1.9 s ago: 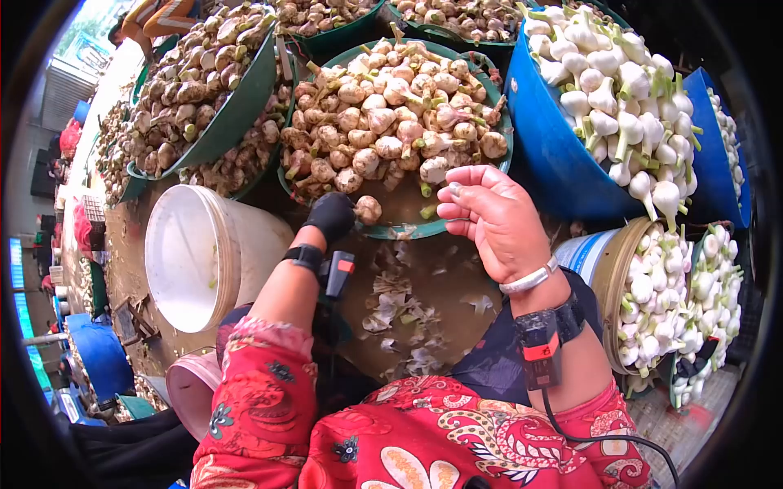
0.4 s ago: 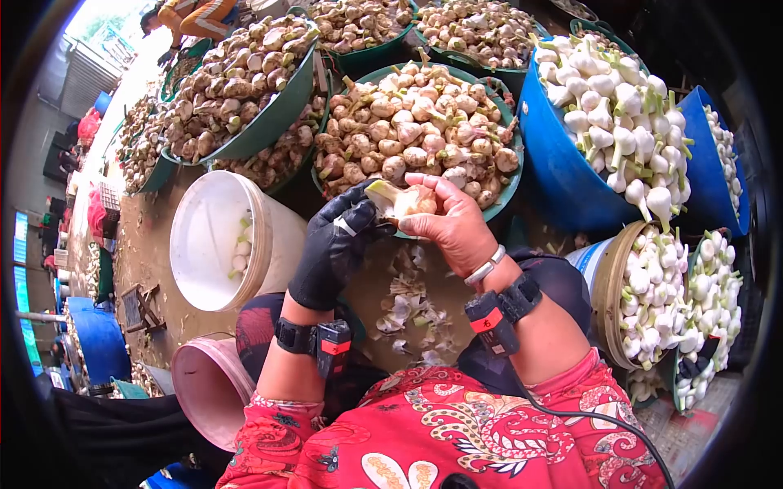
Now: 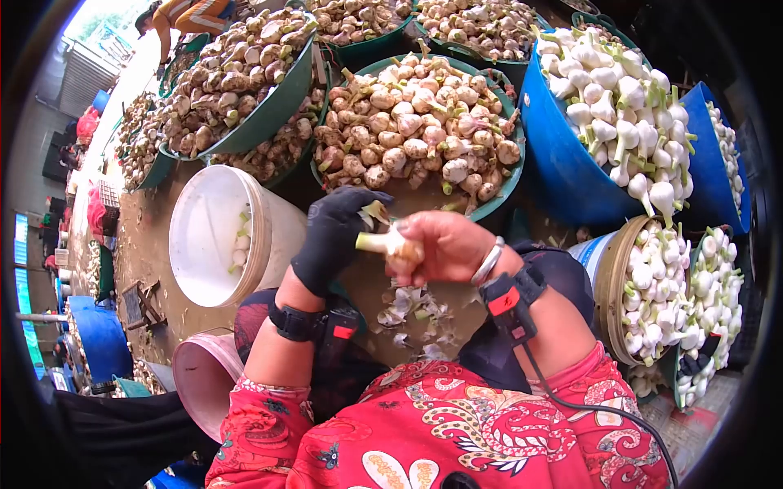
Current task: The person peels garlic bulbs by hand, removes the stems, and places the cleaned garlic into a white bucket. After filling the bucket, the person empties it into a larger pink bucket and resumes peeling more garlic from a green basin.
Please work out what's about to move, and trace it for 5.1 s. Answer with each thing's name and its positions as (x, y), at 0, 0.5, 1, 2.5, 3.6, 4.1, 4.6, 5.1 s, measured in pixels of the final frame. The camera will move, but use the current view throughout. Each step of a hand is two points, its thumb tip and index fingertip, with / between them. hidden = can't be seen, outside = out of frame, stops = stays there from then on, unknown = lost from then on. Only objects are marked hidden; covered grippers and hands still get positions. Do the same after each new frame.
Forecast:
garlic bulb with brownish skin and short stem: (403, 246) (393, 235) (364, 208) (309, 202) hidden hidden hidden hidden
garlic bulb with brownish skin and dry stem: hidden hidden hidden hidden (368, 168) (391, 202) (406, 208) (387, 204)
left hand: (370, 215)/(385, 197) (367, 222)/(374, 208) (339, 217)/(338, 197) (275, 196)/(291, 194) (356, 181)/(354, 187) (367, 211)/(366, 190) (366, 206)/(376, 197) (359, 211)/(365, 204)
right hand: (401, 226)/(386, 251) (393, 204)/(379, 200) (393, 258)/(385, 236) (426, 215)/(434, 219) (409, 202)/(397, 153) (391, 224)/(392, 177) (405, 216)/(401, 184) (391, 216)/(389, 167)

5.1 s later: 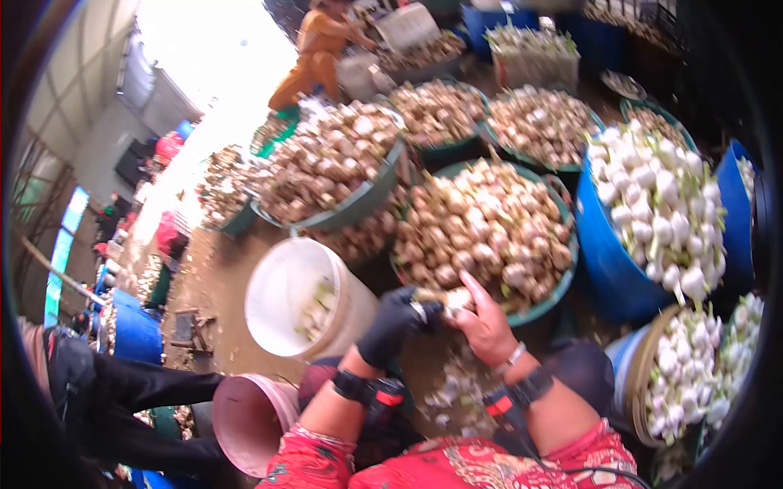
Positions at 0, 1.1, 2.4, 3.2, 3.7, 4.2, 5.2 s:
garlic bulb with brownish skin and dry stem: (456, 302) (437, 308) hidden hidden hidden hidden hidden
small garlic bulb with green stem: hidden hidden hidden (472, 309) (475, 317) (473, 317) (452, 356)
left hand: (435, 305)/(439, 301) (415, 297)/(422, 300) (427, 270)/(429, 263) (444, 308)/(450, 301) (450, 314)/(454, 306) (447, 323)/(451, 313) (431, 349)/(439, 333)
right hand: (458, 312)/(461, 274) (458, 311)/(461, 307) (491, 293)/(488, 287) (460, 321)/(467, 294) (467, 323)/(469, 296) (469, 319)/(468, 296) (462, 341)/(451, 347)

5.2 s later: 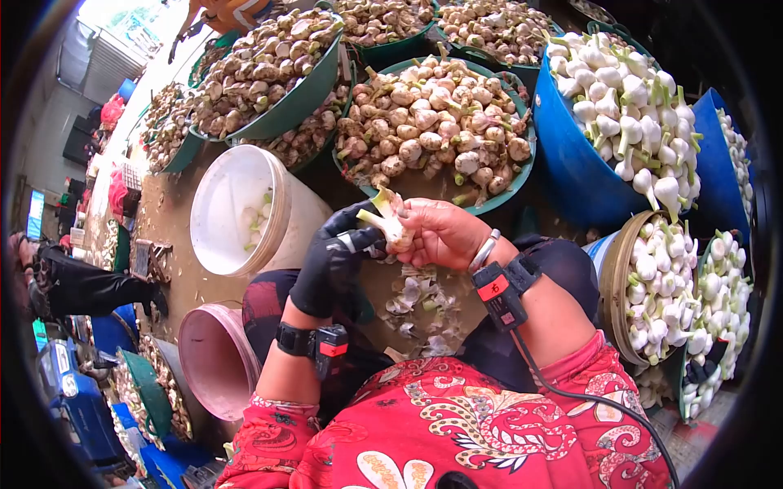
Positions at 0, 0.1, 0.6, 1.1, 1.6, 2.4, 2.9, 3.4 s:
small garlic bulb with green stem: (396, 235) (394, 240) (326, 224) (171, 325) hidden hidden hidden hidden
left hand: (370, 227)/(379, 210) (369, 229)/(377, 220) (316, 243)/(317, 215) (166, 336)/(163, 326) (203, 396)/(203, 386) (227, 407)/(224, 399) stops
right hand: (404, 213)/(394, 224) (399, 218)/(388, 226) (403, 289)/(404, 286) (433, 268)/(427, 259) (375, 260)/(366, 248) (347, 272)/(342, 261) (337, 266)/(328, 244) (341, 264)/(333, 253)

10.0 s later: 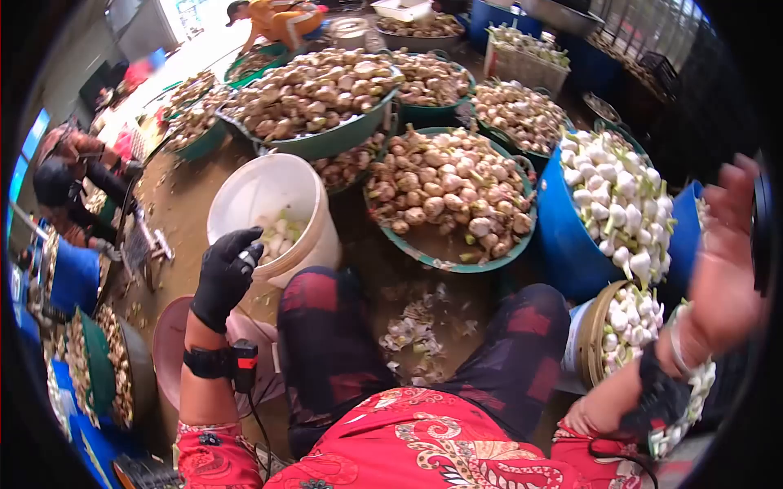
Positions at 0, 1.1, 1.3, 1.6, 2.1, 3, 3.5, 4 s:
large garlic bulb with long green stem: hidden (471, 219) (472, 226) (470, 235) (468, 232) (461, 244) (464, 265) (478, 242)
left hand: (256, 249)/(258, 234) (472, 222)/(473, 200) (439, 219)/(437, 205) (458, 221)/(461, 219) (445, 225)/(449, 224) (441, 239)/(444, 234) (446, 249)/(450, 235) (422, 253)/(420, 252)

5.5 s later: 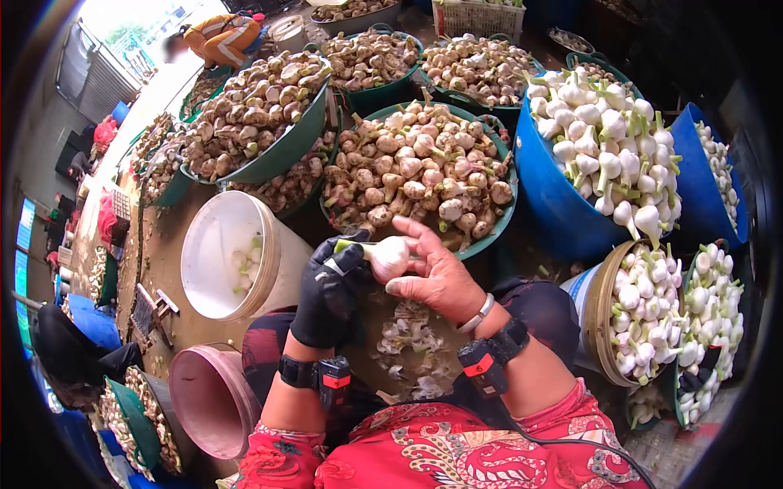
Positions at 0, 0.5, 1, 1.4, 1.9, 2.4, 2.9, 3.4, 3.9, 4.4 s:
large garlic bulb with long green stem: (390, 258) (404, 258) (400, 280) (397, 250) (411, 269) (404, 262) (373, 251) (385, 265) hidden hidden
left hand: (351, 246)/(361, 237) (368, 261)/(377, 249) (368, 263)/(372, 258) (368, 267)/(375, 258) (367, 261)/(379, 260) (379, 276)/(381, 250) (350, 261)/(351, 245) (361, 264)/(362, 249) (266, 231)/(266, 213) (421, 202)/(414, 176)
right hand: (394, 283)/(394, 237) (394, 281)/(401, 234) (405, 281)/(386, 277) (403, 275)/(400, 228) (432, 250)/(392, 264) (396, 282)/(397, 237) (406, 285)/(405, 274) (408, 279)/(411, 276) (408, 317)/(406, 310) (423, 246)/(424, 233)

